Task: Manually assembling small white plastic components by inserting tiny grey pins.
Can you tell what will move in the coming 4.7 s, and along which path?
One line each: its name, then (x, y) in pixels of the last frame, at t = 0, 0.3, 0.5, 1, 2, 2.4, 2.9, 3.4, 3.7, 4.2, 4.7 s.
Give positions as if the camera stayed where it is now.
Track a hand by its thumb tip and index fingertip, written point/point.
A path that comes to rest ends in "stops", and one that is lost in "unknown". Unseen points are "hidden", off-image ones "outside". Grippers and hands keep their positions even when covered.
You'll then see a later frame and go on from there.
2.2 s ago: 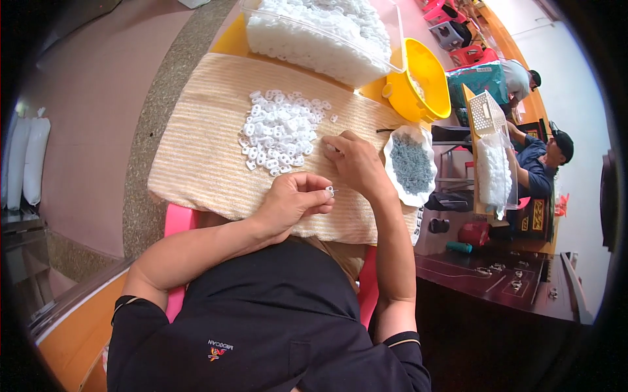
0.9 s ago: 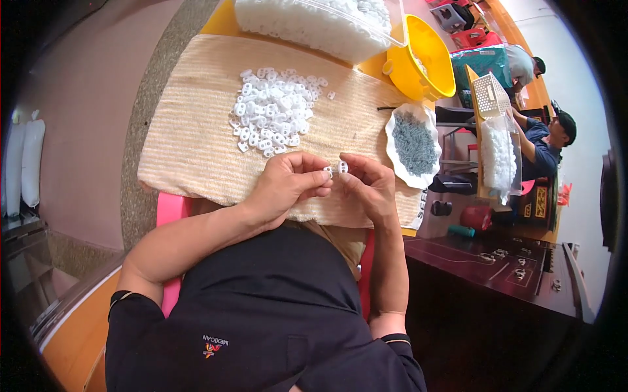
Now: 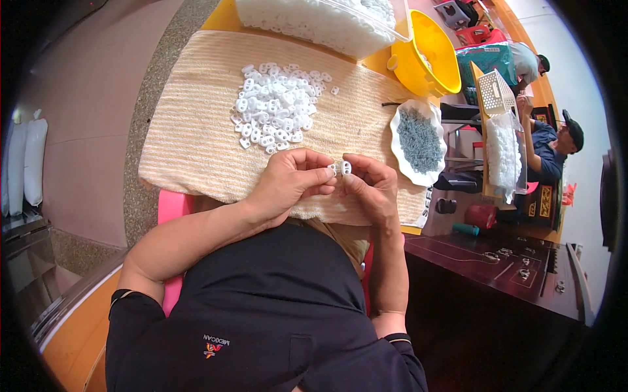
small white plastic insert with grey pin: (333, 169) (333, 169) (333, 169) (332, 169) (334, 172) (335, 173) (336, 175) (340, 178) (341, 181) stops
white slotted plastic housing: (346, 168) (346, 168) (346, 168) (346, 169) (341, 172) (341, 173) (342, 175) (343, 178) stops
left hand: (328, 171)/(330, 165) (329, 170)/(330, 165) (328, 169)/(330, 165) (328, 169)/(330, 164) (331, 172)/(333, 167) (331, 172)/(334, 169) (332, 174)/(335, 170) (333, 176)/(336, 173) (335, 180)/(336, 178) (337, 178)/(333, 178) (336, 182)/(331, 182)

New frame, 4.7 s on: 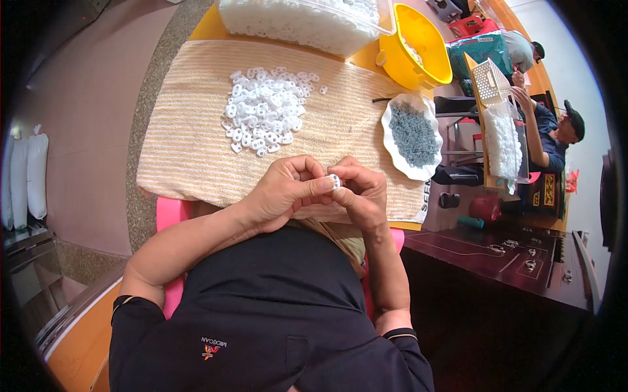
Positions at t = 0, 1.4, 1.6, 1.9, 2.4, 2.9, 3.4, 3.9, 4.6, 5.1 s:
small white plastic insert: (323, 90) (323, 90) (323, 90) (323, 90) (323, 90) (323, 90) hidden hidden (339, 135) (337, 140)
tiny grey pin: hidden hidden hidden hidden (348, 137) (345, 150) (365, 141) (364, 140) (361, 140) (353, 140)
left hand: (327, 181)/(322, 182) (327, 176)/(328, 178) (327, 177)/(329, 179) (327, 177)/(329, 179) (326, 177)/(326, 179) (328, 182)/(326, 183) (328, 90)/(328, 90) (321, 90)/(320, 88) (336, 137)/(334, 131) (331, 143)/(333, 134)
right hand: (332, 193)/(328, 173) (366, 127)/(365, 115) (359, 133)/(358, 124) (355, 133)/(357, 133) (353, 144)/(351, 137) (344, 155)/(342, 152) (361, 145)/(358, 141) (357, 145)/(355, 142) (356, 143)/(354, 139) (351, 144)/(348, 140)

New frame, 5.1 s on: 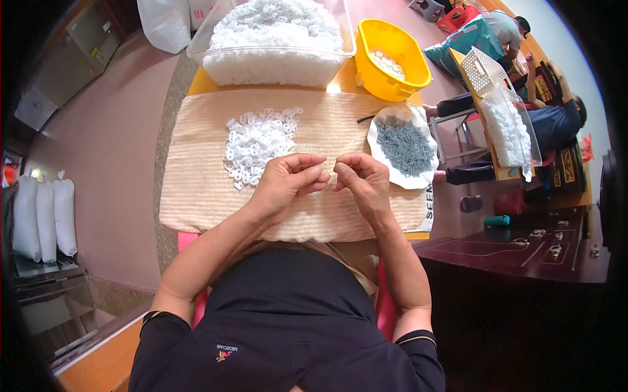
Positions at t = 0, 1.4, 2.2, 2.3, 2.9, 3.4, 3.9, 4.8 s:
tiny grey pin: (336, 163) (329, 172) stops
right hand: (339, 166)/(337, 164) (334, 171)/(330, 169) (335, 171)/(330, 171) (334, 171)/(329, 171) (332, 171)/(325, 170) (328, 170)/(324, 171) stops

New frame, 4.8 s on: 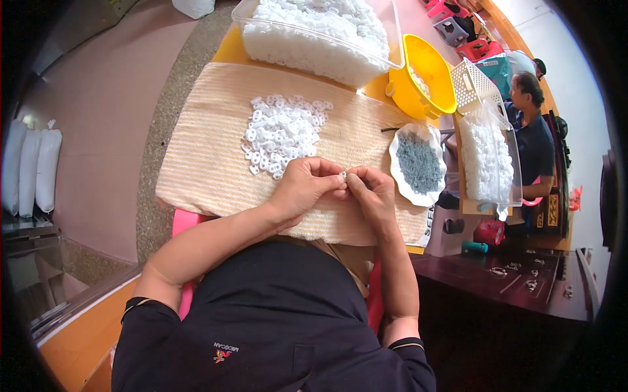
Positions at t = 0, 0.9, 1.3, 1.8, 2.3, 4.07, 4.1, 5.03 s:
small white plastic insert: (343, 176) (343, 178) (326, 185) (305, 187) (304, 187) (327, 169) (328, 169) (335, 173)
tiny grey pin: (347, 175) (347, 177) (335, 184) (312, 185) (311, 185) (334, 170) (335, 170) (340, 172)
white slotted plastic housing: hidden hidden hidden hidden (317, 160) (350, 168) (350, 168) (347, 172)
left hand: (341, 178)/(343, 173) (342, 180)/(343, 175) (324, 188)/(325, 180) (302, 189)/(304, 182) (302, 190)/(304, 183) (325, 171)/(325, 165) (326, 170)/(326, 165) (331, 174)/(332, 170)
right hand: (349, 176)/(344, 178) (352, 176)/(345, 179) (346, 171)/(343, 168) (313, 159)/(316, 148) (318, 165)/(327, 155) (349, 176)/(349, 161) stops

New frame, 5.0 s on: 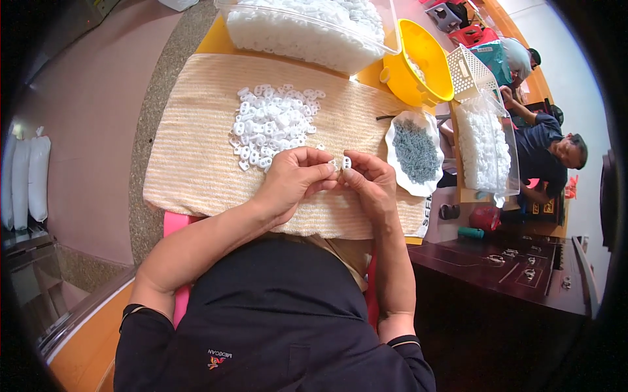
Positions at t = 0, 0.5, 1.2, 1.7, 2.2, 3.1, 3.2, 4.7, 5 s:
small white plastic insert: (334, 165) (334, 167) (336, 167) (338, 168) (340, 170) (343, 175) (344, 175) hidden hidden
left hand: (331, 165)/(331, 161) (332, 166)/(332, 161) (332, 167)/(334, 163) (335, 168)/(336, 163) (336, 170)/(338, 166) (341, 173)/(329, 173) (342, 174)/(330, 173) (341, 180)/(340, 179) (341, 184)/(339, 182)
right hand: (346, 171)/(345, 153) (348, 172)/(345, 153) (347, 174)/(344, 157) (344, 177)/(342, 158) (346, 178)/(343, 160) (343, 183)/(341, 164) (344, 184)/(341, 165) (345, 151)/(344, 139) (329, 149)/(330, 141)

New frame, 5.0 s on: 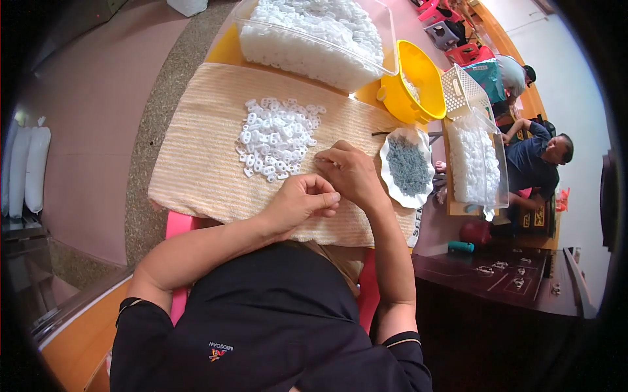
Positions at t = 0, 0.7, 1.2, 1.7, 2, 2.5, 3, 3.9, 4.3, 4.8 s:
small white plastic insert: (317, 161) (334, 179) (336, 185) (338, 187) (333, 184) (342, 189) stops
left hand: (336, 196)/(334, 195) (328, 179)/(331, 181) (327, 180)/(331, 185) (329, 181)/(331, 182) (332, 186)/(334, 182) (335, 193)/(338, 187) stops
right hand: (326, 164)/(326, 157) (336, 181)/(334, 180) (335, 189)/(334, 181) (356, 187)/(358, 181) (393, 181)/(396, 175) (391, 177)/(395, 176) (391, 176)/(394, 174) (387, 176)/(391, 178) (388, 176)/(392, 178) (395, 177)/(396, 178)

